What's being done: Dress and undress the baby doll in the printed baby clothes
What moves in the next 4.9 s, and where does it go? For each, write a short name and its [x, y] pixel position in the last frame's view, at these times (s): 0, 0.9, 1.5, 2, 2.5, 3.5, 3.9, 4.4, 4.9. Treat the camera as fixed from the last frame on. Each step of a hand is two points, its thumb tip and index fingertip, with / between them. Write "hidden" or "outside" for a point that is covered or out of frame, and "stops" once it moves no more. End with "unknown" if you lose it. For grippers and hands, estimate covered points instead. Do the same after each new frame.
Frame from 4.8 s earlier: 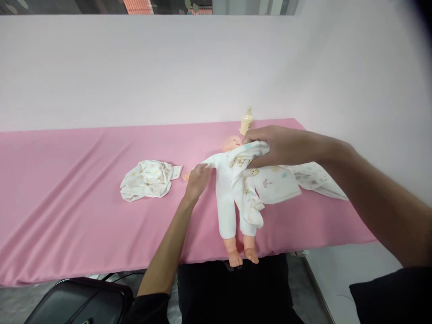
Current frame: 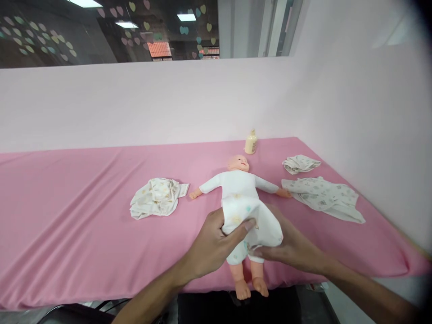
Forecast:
white printed baby pants: [250, 221] [195, 171] [182, 169] [174, 168] stops
white baby shirt with gray-green print: [325, 195] [325, 195] [325, 195] [325, 195] [324, 189] [265, 193] [238, 192] [221, 199] [219, 173]
left hand: [253, 223]/[254, 219] [192, 169]/[190, 164] unknown
right hand: [261, 250]/[249, 207] [262, 220]/[256, 214] [284, 225]/[277, 225] [317, 203]/[319, 193] [336, 189]/[333, 186] [274, 190]/[265, 170] [264, 202]/[256, 187] [239, 204]/[236, 195] [277, 151]/[275, 148]

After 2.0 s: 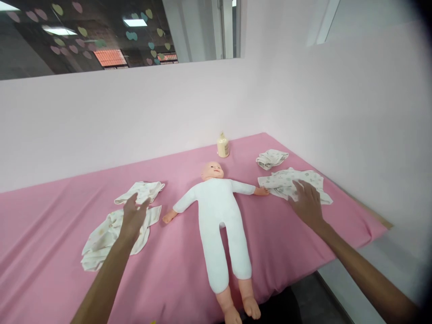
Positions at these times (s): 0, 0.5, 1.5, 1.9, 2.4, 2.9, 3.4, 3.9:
white baby shirt with gray-green print: [293, 184] [295, 181] [218, 228] [187, 234] [161, 255] [158, 215] [133, 248] [110, 268]
left hand: [148, 197]/[136, 194] [178, 222]/[176, 207] [212, 189]/[211, 199] [148, 191]/[147, 211] [115, 210]/[118, 218] [54, 209]/[40, 232] [61, 198]/[83, 200] [132, 215]/[99, 185]
right hand: [292, 196]/[292, 185] [305, 178]/[303, 176] [240, 207]/[229, 184] [237, 217]/[227, 201] [207, 231]/[206, 216] [233, 164]/[233, 158] [212, 213]/[217, 201] [157, 165]/[157, 191]

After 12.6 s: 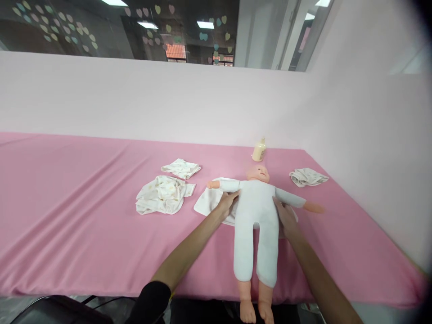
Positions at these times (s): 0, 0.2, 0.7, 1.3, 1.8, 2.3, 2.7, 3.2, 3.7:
white baby shirt with gray-green print: [213, 201] [213, 201] [226, 207] [220, 195] [228, 199] [228, 203] [230, 192] [227, 190] hidden
baby doll with white body: [257, 209] [256, 209] [257, 211] [257, 209] [257, 209] [257, 211] [257, 210] [249, 206] [245, 205]
left hand: [241, 190]/[239, 189] [231, 192]/[230, 191] [215, 194]/[215, 194] [206, 167]/[202, 174] [235, 175]/[233, 179] [232, 193]/[229, 196] [286, 200]/[290, 192] [282, 194]/[285, 191] [274, 190]/[278, 187]
right hand: [275, 199]/[275, 199] [277, 202]/[280, 203] [226, 193]/[222, 178] [224, 184]/[224, 177] [232, 178]/[230, 179] [240, 180]/[239, 178] [320, 211]/[319, 212] [310, 198]/[306, 199] unknown

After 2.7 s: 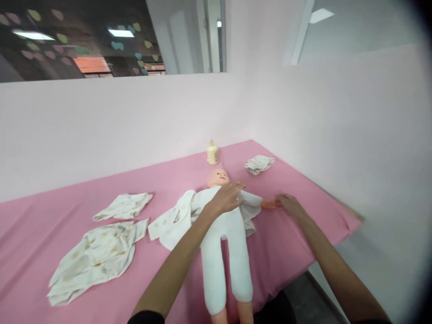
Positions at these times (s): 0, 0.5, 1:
baby doll with white body: [223, 221] [215, 219] [211, 220]
left hand: [243, 200]/[245, 189] [240, 194]/[243, 189] [231, 193]/[235, 188]
right hand: [276, 194]/[276, 196] [265, 186]/[262, 188] unknown

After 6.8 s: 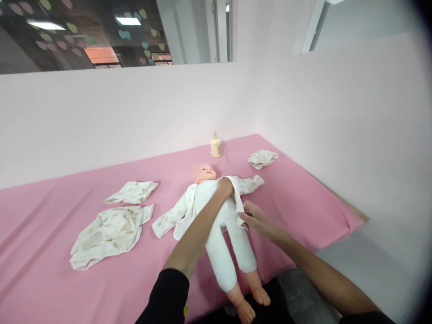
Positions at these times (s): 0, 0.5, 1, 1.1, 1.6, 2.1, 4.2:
white baby shirt with gray-green print: [236, 198] [235, 198] [229, 195] [232, 204] [231, 202] [228, 197] [225, 198]
left hand: [239, 187]/[235, 185] [192, 212]/[184, 206] [199, 228]/[191, 239] [206, 221]/[199, 228] [200, 184]/[196, 190] [208, 182]/[204, 185] [205, 181]/[207, 180]
right hand: [238, 212]/[244, 216] [245, 210]/[249, 210] [232, 207]/[234, 204] [229, 194]/[234, 190] [216, 177]/[221, 179] [211, 181]/[215, 182] [208, 178]/[210, 183]

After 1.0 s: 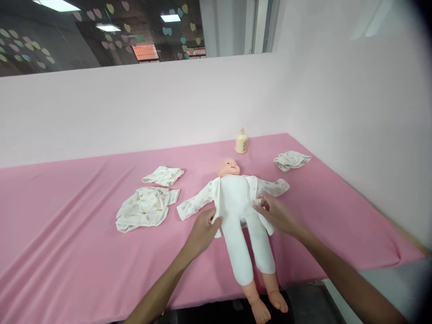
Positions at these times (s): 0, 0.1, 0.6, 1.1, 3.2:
white baby shirt with gray-green print: [254, 192] [255, 201] [253, 198] [250, 194] [247, 194]
left hand: [221, 217]/[212, 226] [229, 213]/[221, 217] [224, 176]/[220, 181] [232, 175]/[228, 178] [228, 174]/[230, 173]
right hand: [255, 203]/[257, 201] [252, 190]/[258, 187] [240, 172]/[245, 175] [235, 175]/[239, 177] [232, 171]/[233, 177]

